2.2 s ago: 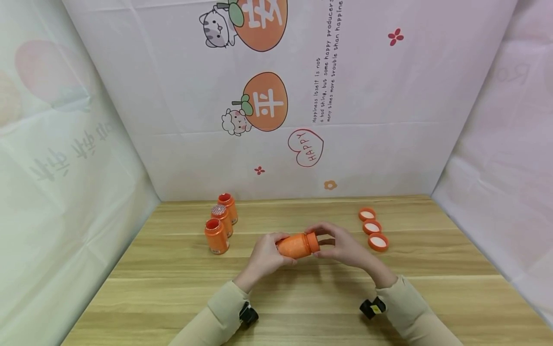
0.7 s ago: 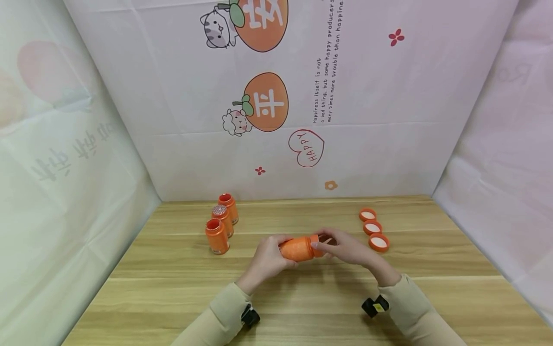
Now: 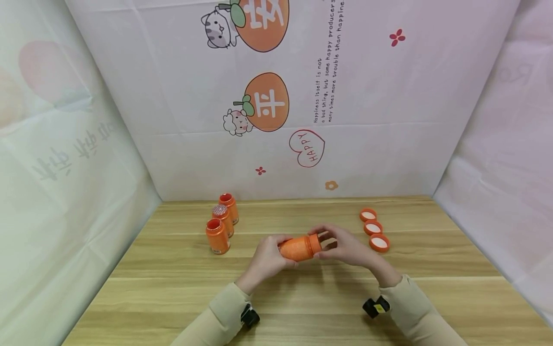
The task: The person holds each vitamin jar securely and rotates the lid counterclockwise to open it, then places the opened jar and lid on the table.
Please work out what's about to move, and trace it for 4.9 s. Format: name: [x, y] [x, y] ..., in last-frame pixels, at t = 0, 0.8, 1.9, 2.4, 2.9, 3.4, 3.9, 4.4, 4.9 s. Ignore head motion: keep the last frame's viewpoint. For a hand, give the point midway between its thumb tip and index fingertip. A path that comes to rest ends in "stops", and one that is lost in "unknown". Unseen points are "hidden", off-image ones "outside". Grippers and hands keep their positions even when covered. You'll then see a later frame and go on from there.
orange vitamin jar: [296, 249] [295, 248] hidden [296, 249] [296, 248] [294, 246] [290, 243] [279, 243] [272, 242]
orange jar lid: [315, 244] [315, 243] [316, 244] [315, 244] [317, 242] [317, 238] [319, 237] [325, 241] [332, 247]
right hand: [317, 245] [316, 243] [317, 240] [318, 242] [318, 241] [317, 237] [321, 236] [329, 239] [333, 245]

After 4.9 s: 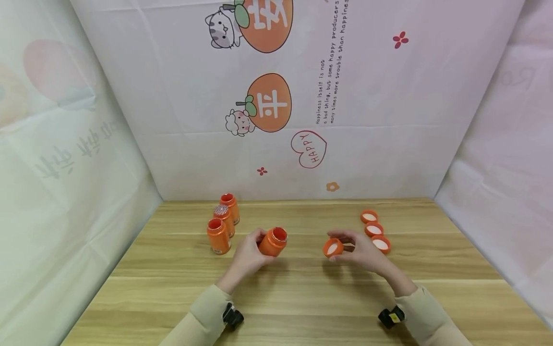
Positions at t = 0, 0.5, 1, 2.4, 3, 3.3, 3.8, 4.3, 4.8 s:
orange vitamin jar: [273, 242] [267, 243] [261, 243] [238, 250] [227, 252] [223, 253] [215, 254] [212, 252] [211, 251]
orange jar lid: [334, 248] [337, 252] [341, 255] [371, 256] [379, 260] [382, 261] [385, 262] [387, 261] [389, 259]
left hand: [279, 248] [274, 248] [268, 249] [246, 251] [236, 253] [230, 254] [223, 256] [220, 256] [218, 255]
right hand: [334, 246] [338, 252] [343, 255] [374, 256] [383, 260] [386, 261] [390, 262] [392, 262] [395, 260]

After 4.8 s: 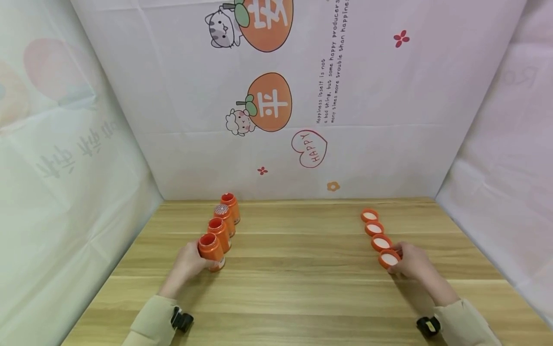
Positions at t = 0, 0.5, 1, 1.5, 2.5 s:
left hand: [219, 255] [218, 254] [211, 265] [214, 274] [244, 273]
right hand: [396, 260] [397, 260] [403, 268] [406, 275] [376, 278]

